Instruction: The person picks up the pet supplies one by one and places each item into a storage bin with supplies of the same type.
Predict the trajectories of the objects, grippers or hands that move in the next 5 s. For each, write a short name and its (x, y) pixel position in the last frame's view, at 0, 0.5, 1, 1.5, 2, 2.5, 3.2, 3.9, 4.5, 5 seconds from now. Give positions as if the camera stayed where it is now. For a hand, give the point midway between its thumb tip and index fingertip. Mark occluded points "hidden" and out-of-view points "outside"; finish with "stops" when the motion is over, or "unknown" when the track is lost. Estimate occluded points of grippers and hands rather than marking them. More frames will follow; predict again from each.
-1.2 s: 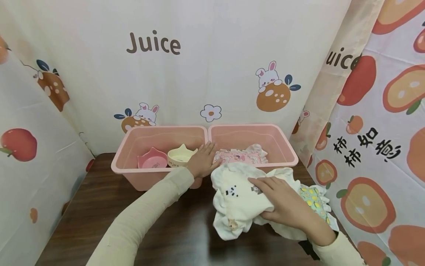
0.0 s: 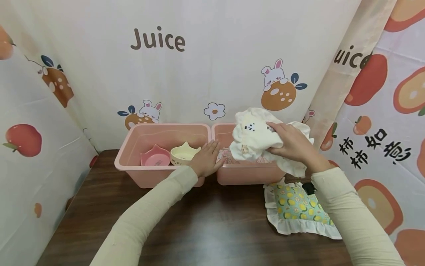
white ruffled pillow with bear print: (267, 137) (258, 135) (249, 144) (246, 149) (246, 151) stops
right hand: (268, 137) (255, 134) (245, 147) (241, 153) (240, 155) (240, 154) (240, 154) (248, 145) (284, 165) (300, 193)

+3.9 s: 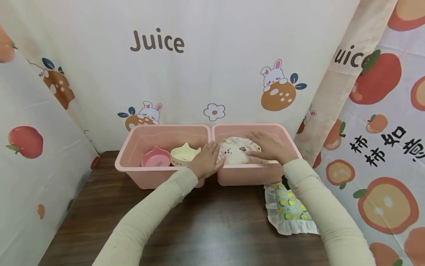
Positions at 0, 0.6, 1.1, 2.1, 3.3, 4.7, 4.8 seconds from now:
green lemon-print ruffled pillow: (294, 206) (294, 206) (294, 206) (300, 208) (298, 208) (296, 217) (293, 216)
right hand: (247, 144) (283, 163) (299, 190) (300, 208) (298, 208) (293, 214) (291, 213)

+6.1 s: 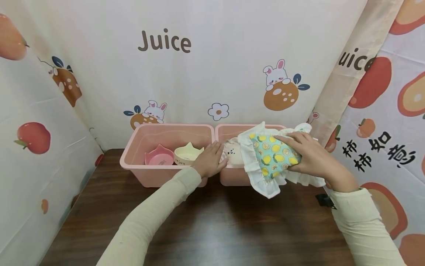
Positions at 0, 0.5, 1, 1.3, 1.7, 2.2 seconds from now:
green lemon-print ruffled pillow: (281, 154) (270, 136) (259, 139) (256, 147) stops
right hand: (282, 154) (270, 136) (259, 139) (254, 146) (253, 148) (252, 150)

